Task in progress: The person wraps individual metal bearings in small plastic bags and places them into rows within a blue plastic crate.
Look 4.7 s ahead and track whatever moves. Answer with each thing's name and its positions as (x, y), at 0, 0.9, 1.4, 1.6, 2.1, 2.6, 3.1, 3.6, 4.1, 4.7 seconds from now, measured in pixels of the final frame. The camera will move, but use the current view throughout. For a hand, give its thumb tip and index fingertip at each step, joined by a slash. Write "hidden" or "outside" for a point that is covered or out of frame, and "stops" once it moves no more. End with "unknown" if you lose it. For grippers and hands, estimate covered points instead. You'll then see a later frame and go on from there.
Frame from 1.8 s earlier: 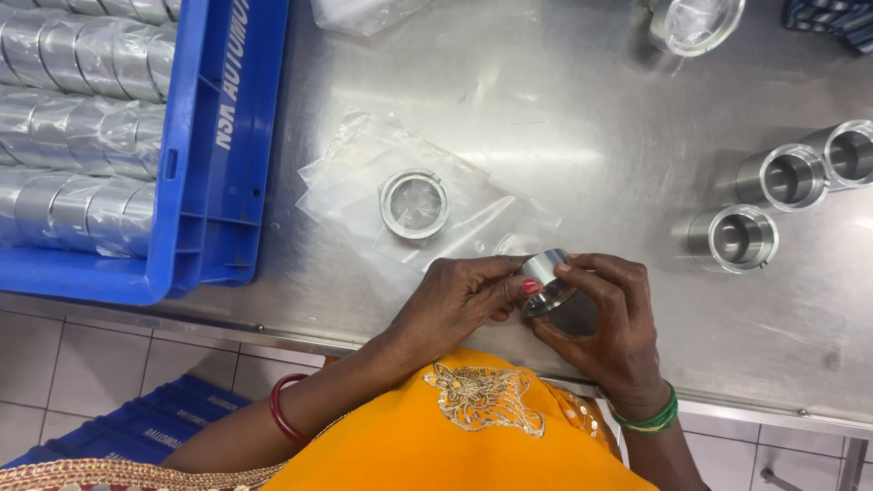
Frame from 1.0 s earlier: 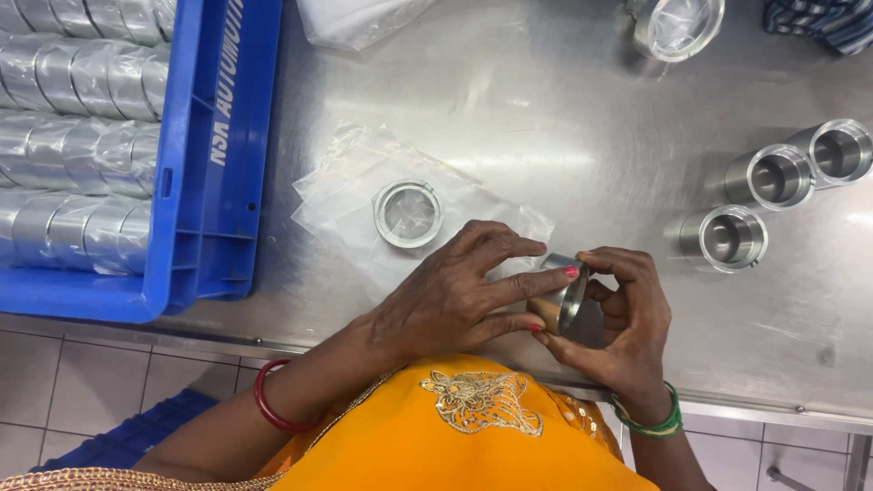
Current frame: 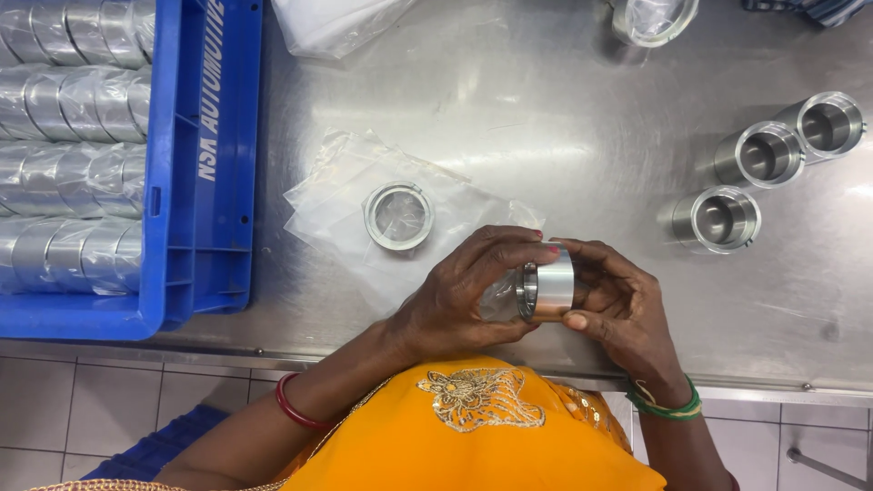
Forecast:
metal bearing: (548, 286) (529, 277) (528, 275) (527, 274) stops
left hand: (536, 330)/(553, 255) (531, 324)/(534, 225) (537, 323)/(533, 233) (537, 320)/(526, 226) (535, 319)/(523, 226) (535, 316)/(525, 233) stops
right hand: (565, 318)/(559, 244) (529, 313)/(544, 237) (537, 315)/(553, 234) (537, 314)/(563, 232) (543, 308)/(560, 237) (533, 302)/(558, 240) (536, 305)/(561, 250) (543, 306)/(567, 259) stops

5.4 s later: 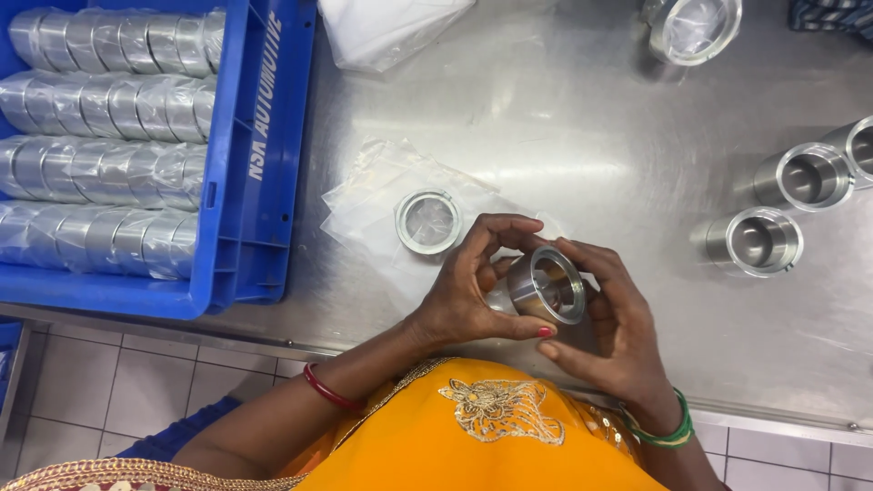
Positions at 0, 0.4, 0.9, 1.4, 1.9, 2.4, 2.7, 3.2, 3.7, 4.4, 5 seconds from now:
metal bearing: (548, 286) (614, 285) (617, 281) (548, 275) (552, 270) (541, 257) (533, 249) (574, 267) (549, 181) (565, 121) (565, 121)
wrapped metal bearing: (428, 222) (428, 222) (428, 222) (428, 222) (428, 222) (428, 222) (428, 222) (428, 222) (400, 198) (333, 194) (329, 198)
small clear plastic bag: hidden (533, 258) (511, 285) (518, 299) (526, 298) (572, 257) (578, 268) (575, 267) (548, 182) (567, 118) (567, 118)
left hand: (544, 333)/(537, 226) (535, 303)/(519, 255) (513, 275)/(506, 274) (510, 267)/(507, 275) (515, 260)/(508, 270) (546, 234)/(532, 251) (545, 298)/(555, 222) (577, 319)/(559, 274) (416, 242)/(382, 148) (364, 217)/(301, 139) (372, 223)/(307, 139)
right hand: (539, 345)/(562, 243) (569, 307)/(625, 243) (581, 301)/(628, 235) (542, 288)/(576, 252) (537, 281)/(578, 250) (544, 283)/(582, 238) (557, 285)/(563, 265) (561, 297)/(598, 243) (541, 151)/(556, 138) (418, 269)/(446, 204) (427, 213)/(427, 137)

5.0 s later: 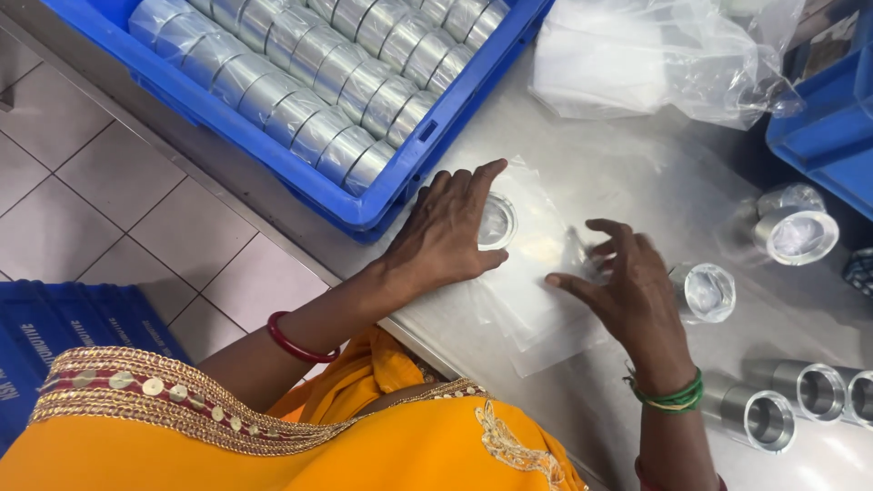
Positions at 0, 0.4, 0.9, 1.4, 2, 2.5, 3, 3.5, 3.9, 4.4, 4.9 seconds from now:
metal bearing: (764, 419) (754, 411) (740, 400) (605, 361) (627, 364) (649, 366) (706, 412) (812, 329) stops
metal bearing: (816, 391) (816, 391) (816, 391) (816, 391) (816, 391) (816, 391) (816, 391) (807, 364) (685, 409) (664, 396) (633, 377)
wrapped metal bearing: (488, 221) (518, 236) stops
small clear plastic bag: hidden (586, 323) (593, 332) (616, 353) (750, 406) (676, 386) (714, 411) (816, 329) stops
small clear plastic bag: hidden hidden hidden hidden hidden hidden (574, 310) (568, 293) (589, 340) (631, 362) (685, 415)
left hand: (497, 260)/(495, 159) (522, 378)/(550, 330) (555, 335)/(550, 330) (589, 328)/(567, 333) (687, 374)/(655, 376) (608, 366)/(627, 340) (551, 369)/(585, 313) (555, 308)/(545, 302) (586, 348)/(568, 340) (618, 345)/(599, 330) (590, 383)/(649, 345)
right hand: (554, 284)/(598, 226) (708, 329)/(730, 322) (690, 384)/(771, 378) (602, 366)/(626, 331) (612, 375)/(649, 352) (615, 400)/(611, 381) (720, 386)/(736, 380) (778, 353)/(825, 355) (660, 392)/(704, 375) (622, 343)/(631, 340) (608, 402)/(616, 402)

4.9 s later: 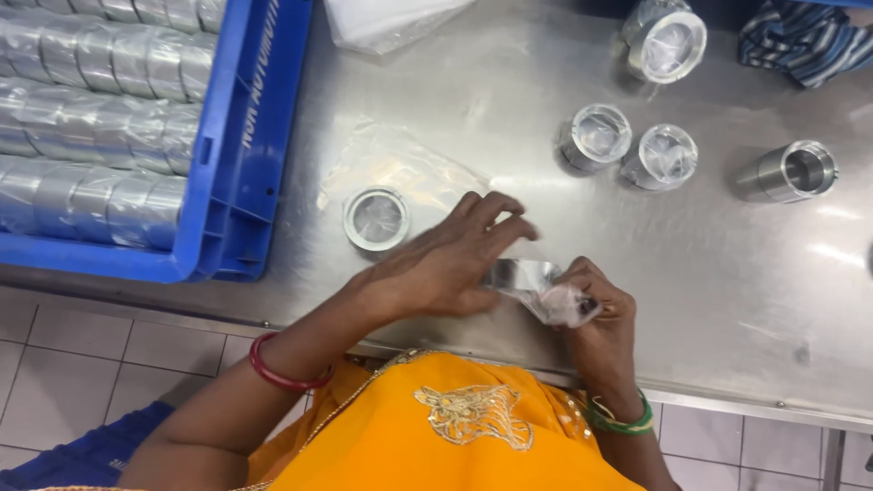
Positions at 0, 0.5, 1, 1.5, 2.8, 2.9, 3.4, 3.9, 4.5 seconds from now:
metal bearing: (518, 276) (559, 280) (682, 179) (689, 102) stops
metal bearing: (802, 170) (802, 170) (802, 170) (747, 181) (545, 284) (545, 289) (524, 269) (493, 255) hidden
small clear plastic bag: (552, 293) (562, 283) (680, 179) (692, 101) stops
small clear plastic bag: hidden hidden hidden (429, 238) (454, 237) (455, 244) (488, 258) (502, 248) (558, 320)
left hand: (499, 297)/(529, 236) (579, 331)/(553, 297) (453, 268)/(449, 243) (448, 268)/(433, 260) (463, 280)/(465, 268) (470, 280)/(462, 276) (478, 259)/(467, 261) (503, 242)/(480, 236) (552, 306)/(540, 285)
right hand: (540, 302)/(546, 300) (552, 302)/(584, 269) (741, 157)/(754, 153) (723, 182)/(786, 157) (558, 292)/(584, 275) (562, 299)/(587, 280) (504, 282)/(535, 262) (487, 294)/(519, 233) (533, 303)/(519, 250)

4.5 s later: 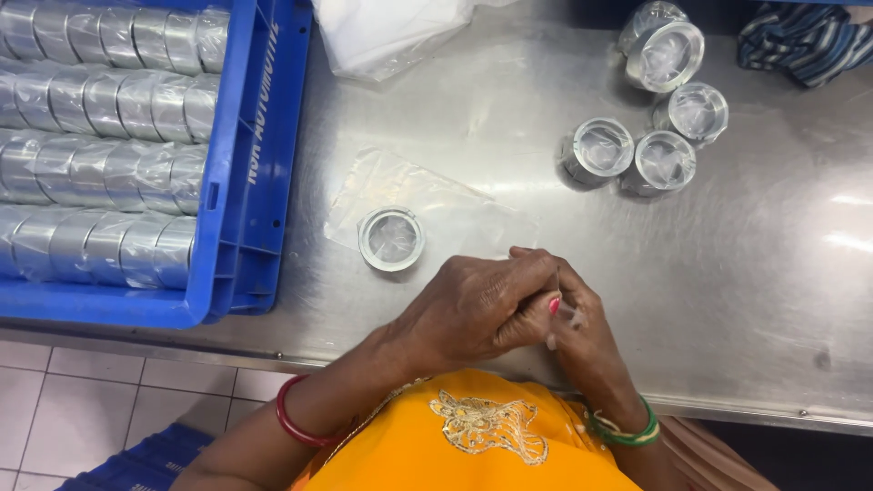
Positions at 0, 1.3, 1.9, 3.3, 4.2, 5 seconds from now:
metal bearing: hidden (587, 314) (541, 207) stops
metal bearing: hidden (779, 218) (779, 218) (489, 286) (514, 286) (629, 273)
small clear plastic bag: (563, 322) (586, 308) (542, 206) stops
small clear plastic bag: hidden hidden (465, 243) (468, 270) (560, 294) (627, 273)
left hand: (557, 310)/(543, 291) (549, 331)/(537, 276) (463, 276)/(463, 269) (477, 263)/(467, 265) (510, 308)/(525, 246) (447, 320)/(451, 263)
right hand: (538, 309)/(519, 260) (587, 290)/(625, 259) (673, 202)/(677, 187) (486, 300)/(525, 236) (549, 307)/(554, 286) (640, 241)/(657, 232)

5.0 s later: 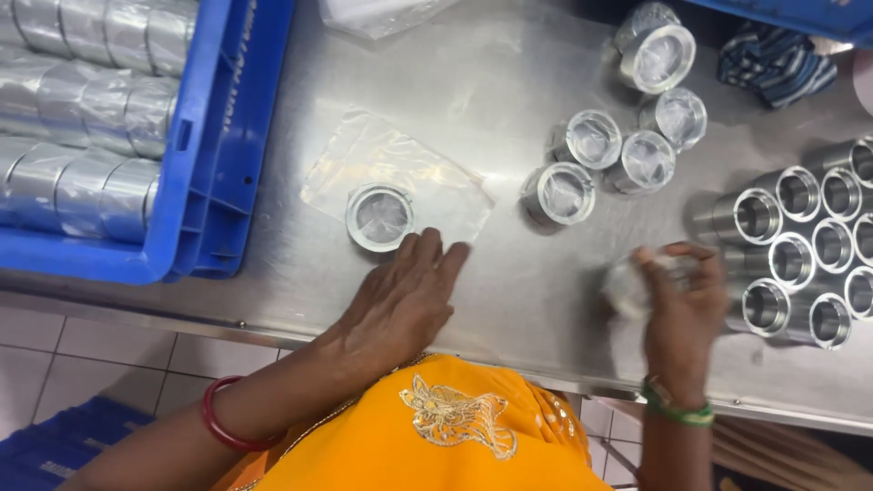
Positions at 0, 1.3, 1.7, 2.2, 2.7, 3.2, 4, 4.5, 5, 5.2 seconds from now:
metal bearing: (641, 286) (734, 197) stops
metal bearing: (761, 306) (508, 285) (475, 245) (473, 241) (523, 285) (581, 326) (639, 258) stops
metal bearing: (825, 321) (825, 321) (825, 321) (825, 321) (825, 321) (825, 321) (643, 335) (513, 273) (619, 314) (624, 312)
small clear plastic bag: (638, 286) (737, 197) stops
small clear plastic bag: (457, 225) (457, 260) (470, 250) (541, 287) (520, 309) (577, 323) (641, 257) stops
small clear plastic bag: hidden hidden hidden hidden (407, 189) (407, 189) (411, 190) (427, 191) (511, 286) (473, 273)
left hand: (444, 308)/(457, 250) (457, 248)/(433, 251) (458, 236)/(441, 237) (550, 267)/(536, 279) (498, 297)/(507, 267) (463, 302)/(460, 236) (426, 241)/(420, 232) (447, 244)/(435, 237) (446, 244)/(441, 234) (410, 245)/(419, 214)
right hand: (645, 254)/(664, 247) (491, 302)/(530, 244) (490, 224)/(509, 216) (505, 305)/(548, 259) (521, 324)/(513, 308) (585, 301)/(620, 278) (599, 326)/(665, 308) (469, 295)/(516, 240) (579, 318)/(628, 299) (574, 316)/(627, 300)

